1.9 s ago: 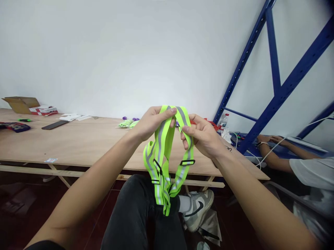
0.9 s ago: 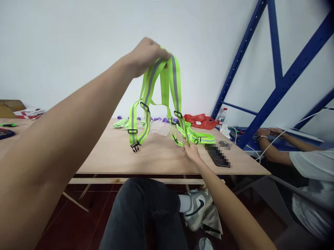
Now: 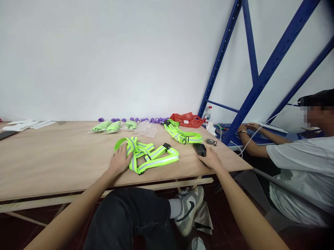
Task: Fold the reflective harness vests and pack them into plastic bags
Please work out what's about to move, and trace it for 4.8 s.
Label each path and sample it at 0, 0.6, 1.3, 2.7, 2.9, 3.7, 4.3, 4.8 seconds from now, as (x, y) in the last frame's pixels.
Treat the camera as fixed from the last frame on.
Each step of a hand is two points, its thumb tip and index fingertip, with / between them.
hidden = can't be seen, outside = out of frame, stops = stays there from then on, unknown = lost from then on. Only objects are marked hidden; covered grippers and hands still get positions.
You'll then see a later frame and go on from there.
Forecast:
neon green reflective harness vest: (145, 153) (147, 151) (149, 147) stops
black smartphone: (200, 149) (200, 161) stops
left hand: (131, 151)/(127, 144) (134, 146)/(131, 140) (135, 141)/(132, 133) stops
right hand: (198, 155)/(203, 146) (200, 146)/(196, 148) (204, 147)/(199, 151) (202, 150)/(201, 148) (200, 152)/(200, 147) (199, 153)/(198, 148) (199, 155)/(198, 147) (199, 157)/(197, 148)

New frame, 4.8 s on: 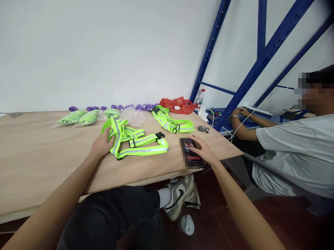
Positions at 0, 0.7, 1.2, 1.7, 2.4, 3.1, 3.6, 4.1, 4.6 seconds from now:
black smartphone: (192, 153) (191, 153) (191, 153) (192, 153) (192, 153) (192, 153) (192, 153) (195, 147) (197, 142)
left hand: (115, 135)/(110, 127) (115, 135)/(111, 128) (115, 135)/(111, 127) (115, 135)/(111, 127) (115, 135)/(111, 128) (115, 135)/(110, 128) (115, 135)/(111, 127) (109, 136)/(107, 128) (104, 137)/(102, 130)
right hand: (190, 147)/(188, 137) (194, 141)/(192, 138) (195, 140)/(192, 140) (195, 141)/(192, 140) (197, 140)/(192, 142) (193, 143)/(190, 146) (198, 139)/(193, 141) unknown

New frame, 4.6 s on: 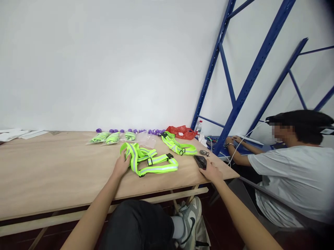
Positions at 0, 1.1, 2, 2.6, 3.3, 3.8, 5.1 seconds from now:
left hand: (130, 154)/(127, 148) (130, 153)/(125, 149) (130, 153)/(125, 149) (130, 153)/(126, 149) (130, 153)/(125, 149) (129, 149)/(123, 143) (144, 136)/(147, 131)
right hand: (199, 167)/(206, 159) (207, 159)/(205, 161) (208, 159)/(204, 162) (209, 159)/(204, 161) (209, 159)/(205, 159) (180, 160)/(178, 156) (148, 164)/(151, 171)

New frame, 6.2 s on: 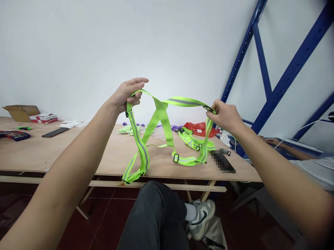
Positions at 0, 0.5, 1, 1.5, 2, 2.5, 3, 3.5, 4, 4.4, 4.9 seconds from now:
neon green reflective harness vest: (164, 128) (158, 133) (162, 128) (156, 132) (145, 115) (148, 122) (150, 127) (153, 129) (156, 140) (155, 148) (158, 149)
left hand: (144, 84)/(146, 82) (138, 78)/(138, 77) (142, 87)/(143, 85) (132, 79)/(129, 79) (109, 66)/(108, 65) (106, 68)/(106, 68) (107, 76)/(108, 75) (116, 83)/(117, 81) (134, 105)/(136, 103) (141, 125)/(141, 123) (177, 157)/(179, 155)
right hand: (206, 114)/(212, 112) (201, 116)/(205, 122) (200, 113)/(211, 114) (195, 126)/(195, 121) (206, 149)/(204, 147) (201, 154)/(199, 153) (211, 159)/(205, 157) (208, 162)/(202, 157) (204, 161)/(201, 156) (202, 160)/(201, 159) (199, 164)/(203, 157)

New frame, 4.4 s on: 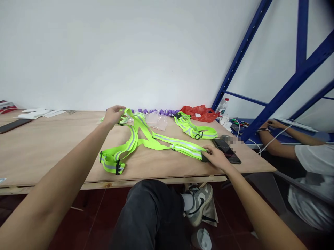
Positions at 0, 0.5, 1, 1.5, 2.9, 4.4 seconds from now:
neon green reflective harness vest: (146, 141) (149, 141) (149, 141) (147, 141) (159, 155) (159, 149)
left hand: (125, 112)/(125, 109) (174, 150)/(175, 148) (168, 147)/(173, 143) (167, 150)/(169, 148) (153, 161)/(149, 167) (149, 134)/(145, 135)
right hand: (202, 151)/(201, 149) (200, 157)/(204, 148) (207, 150)/(210, 148) (206, 148)/(211, 148) (210, 147)/(215, 145) (171, 130)/(167, 134)

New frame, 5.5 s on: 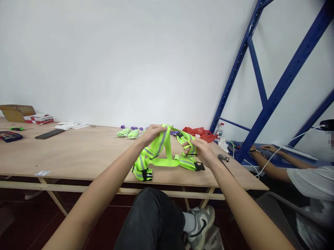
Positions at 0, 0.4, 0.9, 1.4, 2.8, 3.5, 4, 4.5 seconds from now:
neon green reflective harness vest: (166, 151) (161, 139) (164, 137) (163, 142) (166, 154) (184, 152) (174, 154) (171, 150)
left hand: (169, 128)/(170, 133) (167, 109)/(165, 115) (167, 95)/(168, 102) (166, 101)/(165, 108) (165, 105)/(167, 98) (148, 129)/(159, 116) (131, 108)/(133, 81) (122, 92)/(124, 85)
right hand: (189, 140)/(187, 143) (186, 145)/(187, 145) (197, 134)/(192, 131) (196, 144)/(196, 139) (205, 118)/(199, 116) (225, 103)/(221, 103) (223, 108)/(214, 115) (227, 116)/(224, 100)

